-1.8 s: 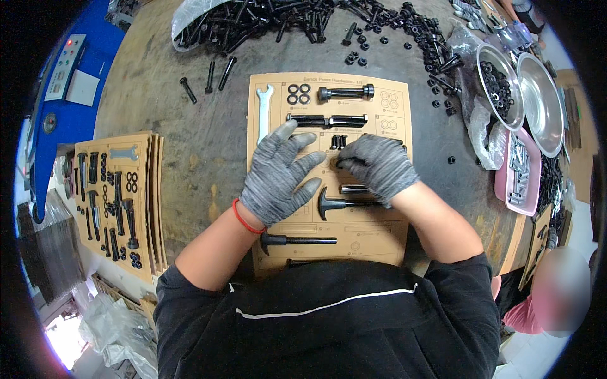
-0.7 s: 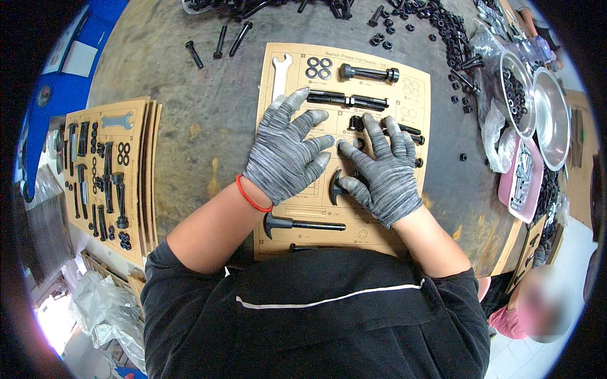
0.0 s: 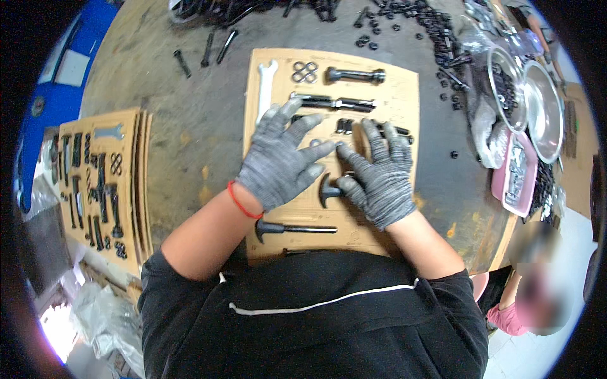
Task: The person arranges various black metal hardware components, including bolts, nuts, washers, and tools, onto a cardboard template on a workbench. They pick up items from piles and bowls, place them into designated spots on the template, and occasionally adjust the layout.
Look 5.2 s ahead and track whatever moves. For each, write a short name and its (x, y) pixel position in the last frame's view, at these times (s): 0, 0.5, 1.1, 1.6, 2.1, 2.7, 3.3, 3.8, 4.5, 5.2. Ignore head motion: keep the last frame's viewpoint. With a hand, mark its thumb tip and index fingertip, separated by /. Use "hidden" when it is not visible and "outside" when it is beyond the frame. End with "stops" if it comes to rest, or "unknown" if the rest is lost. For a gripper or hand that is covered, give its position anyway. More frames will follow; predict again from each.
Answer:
bunch of black bolts: (207, 52) (207, 52) (207, 52) (207, 52) (207, 52) (212, 33) (208, 104) (214, 177) (199, 197) (187, 212)
black bolt: (361, 17) (361, 17) (361, 17) (361, 17) (361, 17) (361, 17) (359, 16) (299, 64) (208, 174) (211, 157)
left hand: (316, 166)/(328, 146) (305, 160)/(314, 140) (304, 155)/(311, 134) (307, 153)/(310, 133) (218, 71)/(189, 55) (220, 50)/(208, 39) (347, 25)/(325, 15) (214, 179)/(195, 169) (193, 194)/(184, 186) (200, 217)/(188, 208)
right hand: (340, 183)/(345, 150) (496, 101)/(501, 94) (449, 110)/(448, 102) (365, 153)/(366, 145) (429, 168)/(432, 164) (430, 175)/(433, 173) (434, 180)/(434, 178) (438, 165)/(440, 162) (232, 160)/(228, 149) (237, 164)/(232, 154)

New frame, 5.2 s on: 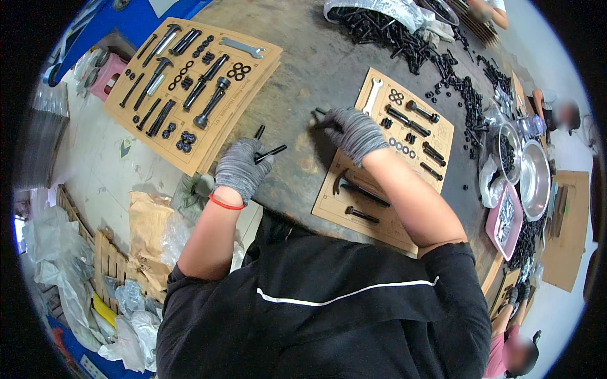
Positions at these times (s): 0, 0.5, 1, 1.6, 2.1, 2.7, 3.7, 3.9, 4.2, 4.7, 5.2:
bunch of black bolts: (266, 148) (369, 152) (369, 158) (375, 160) stops
black bolt: (322, 113) (392, 155) (369, 165) stops
silver metal sleeve: hidden hidden hidden hidden hidden (516, 210) (378, 184) stops
long black bolt: hidden hidden hidden hidden hidden hidden hidden hidden hidden (472, 158) (414, 213)
left hand: (271, 160)/(261, 149) (355, 159)/(353, 150) (351, 163)/(353, 144) (338, 154)/(340, 125) (320, 113)/(316, 99) (331, 114)/(325, 99) (330, 117)/(327, 107) (329, 118)/(325, 107) (328, 117)/(323, 109) (331, 115)/(323, 107) (334, 112)/(327, 106)
right hand: (329, 131)/(327, 123) (396, 165)/(399, 159) (375, 173)/(384, 157) (392, 172)/(403, 159) (497, 221)/(503, 219) (512, 212)/(516, 212) (442, 156)/(450, 147) (473, 147)/(479, 136) (477, 124)/(476, 121) (460, 157)/(463, 151) (418, 222)/(420, 216)

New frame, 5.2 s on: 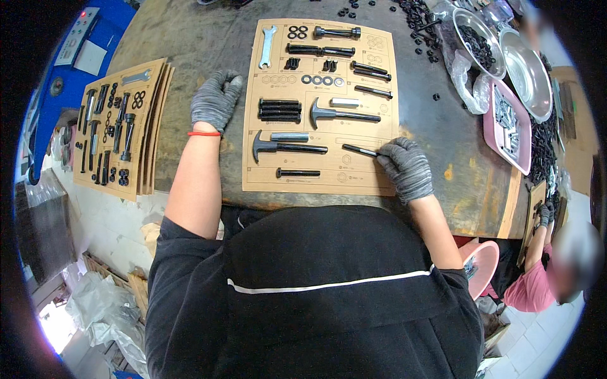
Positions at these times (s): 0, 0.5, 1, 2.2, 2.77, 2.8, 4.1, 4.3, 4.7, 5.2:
long black hex bolt: hidden hidden hidden (390, 45) hidden hidden (425, 61) stops
bunch of black nuts: hidden hidden hidden hidden hidden hidden (418, 111) (415, 111) (406, 116) (411, 125)
left hand: (239, 81)/(233, 79) (239, 82)/(233, 78) (259, 91)/(247, 77) (228, 98)/(223, 88) (227, 97)/(223, 90) (227, 97)/(223, 90) (374, 91)/(372, 76) (413, 119)/(412, 99) (405, 124)/(410, 112) (411, 134)/(410, 118)
right hand: (382, 158)/(382, 150) (375, 147)/(372, 141) (383, 129)/(395, 111) (393, 31)/(417, 26) (394, 26)/(397, 22) (394, 28)/(397, 24) (433, 118)/(433, 107) (417, 123)/(423, 111) (421, 126)/(423, 118) (424, 130)/(425, 121)

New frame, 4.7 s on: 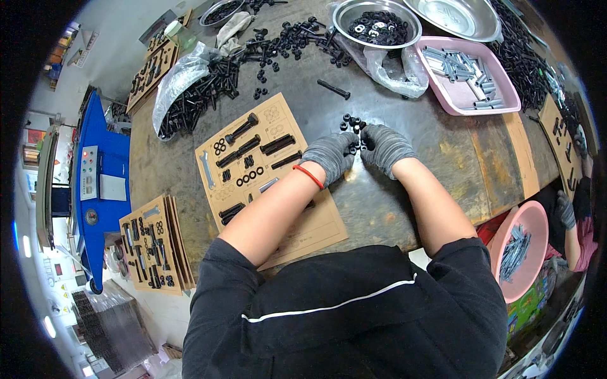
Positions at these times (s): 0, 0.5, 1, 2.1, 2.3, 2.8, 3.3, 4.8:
bunch of black nuts: (352, 148) (357, 155) (279, 112) (269, 113) stops
bunch of black nuts: (353, 124) (353, 124) (353, 124) (353, 124) (362, 126) (354, 129) (352, 127) (230, 187)
left hand: (350, 158)/(351, 143) (356, 166)/(352, 150) (285, 125)/(276, 115) (343, 155)/(336, 137) (356, 149)/(346, 135) (343, 131)/(337, 122) (342, 126)/(336, 123) (232, 192)/(228, 185)
right hand: (366, 150)/(367, 139) (370, 152)/(370, 142) (349, 146)/(354, 133) (383, 132)/(387, 121) (372, 137)/(373, 121) (367, 136)/(366, 127) (367, 138)/(364, 130) (245, 182)/(242, 176)

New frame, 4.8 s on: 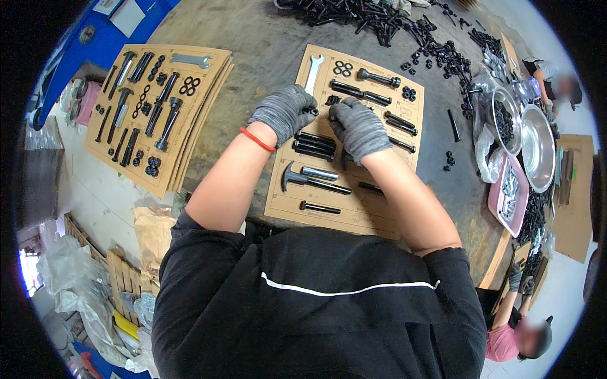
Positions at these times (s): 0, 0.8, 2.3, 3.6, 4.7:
pair of black nuts: (450, 158) (448, 155) (446, 157) (405, 110) (405, 110)
left hand: (310, 117)/(310, 106) (295, 94)/(291, 84) (285, 88)/(283, 82) (283, 85)/(283, 81) (285, 90)/(284, 85)
right hand: (335, 121)/(336, 112) (443, 163)/(448, 158) (448, 165)/(450, 157) (437, 163)/(441, 153) (425, 78)/(430, 71)

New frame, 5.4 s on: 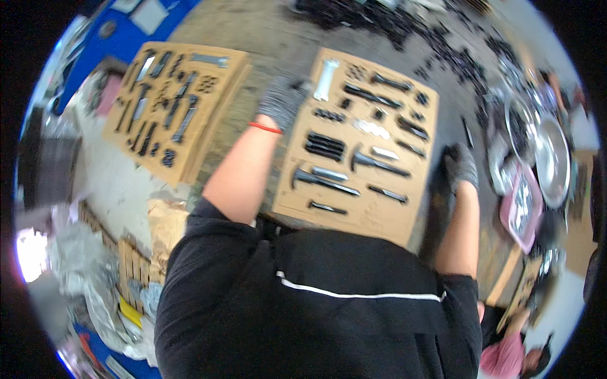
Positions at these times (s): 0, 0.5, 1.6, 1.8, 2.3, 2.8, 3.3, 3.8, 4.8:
cardboard hardware template: (360, 144) (360, 144) (360, 144) (360, 144) (360, 144) (365, 146) (362, 144) (333, 115) (177, 101)
black nut: hidden (419, 174) (417, 161) stops
black nut: hidden hidden hidden (379, 217) (370, 227) stops
left hand: (308, 88)/(305, 83) (306, 83)/(302, 79) (310, 82)/(303, 77) (308, 82)/(303, 77) (300, 84)/(292, 76) (297, 103)/(305, 105) (282, 107)/(293, 109) (213, 118)/(231, 104) (122, 159)/(132, 140)
right hand: (449, 157)/(451, 148) (421, 177)/(422, 170) (372, 210)/(376, 199) (376, 216)/(382, 209) (406, 203)/(413, 197) (433, 169)/(434, 162) (436, 163)/(438, 153) (438, 87)/(428, 75) (203, 27)/(205, 28)

